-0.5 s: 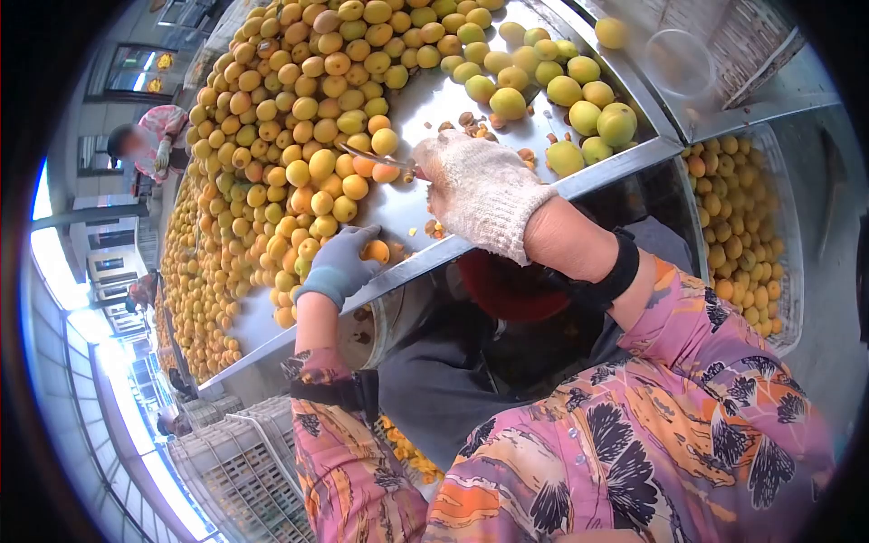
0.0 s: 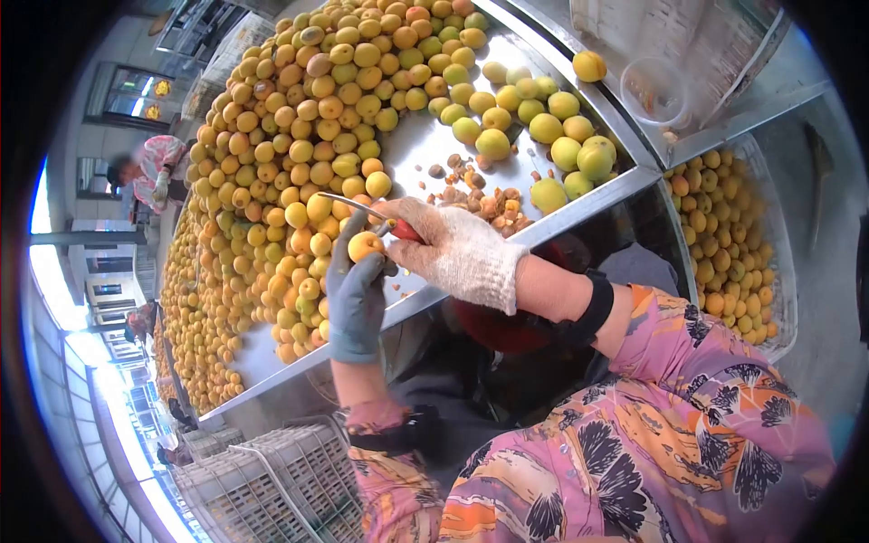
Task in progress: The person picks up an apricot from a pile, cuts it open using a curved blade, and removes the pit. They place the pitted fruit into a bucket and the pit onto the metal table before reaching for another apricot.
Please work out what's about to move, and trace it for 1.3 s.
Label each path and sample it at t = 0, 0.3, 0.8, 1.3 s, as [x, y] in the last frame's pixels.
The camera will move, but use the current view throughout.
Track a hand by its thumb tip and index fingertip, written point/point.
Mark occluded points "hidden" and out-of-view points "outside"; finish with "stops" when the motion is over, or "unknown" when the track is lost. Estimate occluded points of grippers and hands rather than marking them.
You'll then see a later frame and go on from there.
yellow-orange apricot: [365, 247] [382, 249] [375, 260] [373, 276]
curved knife with red handle: [380, 217] [385, 222] [378, 236] [381, 251]
left hand: [372, 256]/[366, 216] [362, 247]/[382, 217] [350, 257]/[373, 235] [344, 268]/[371, 257]
right hand: [397, 251]/[384, 212] [408, 252]/[394, 205] [403, 263]/[388, 222] [403, 282]/[395, 252]

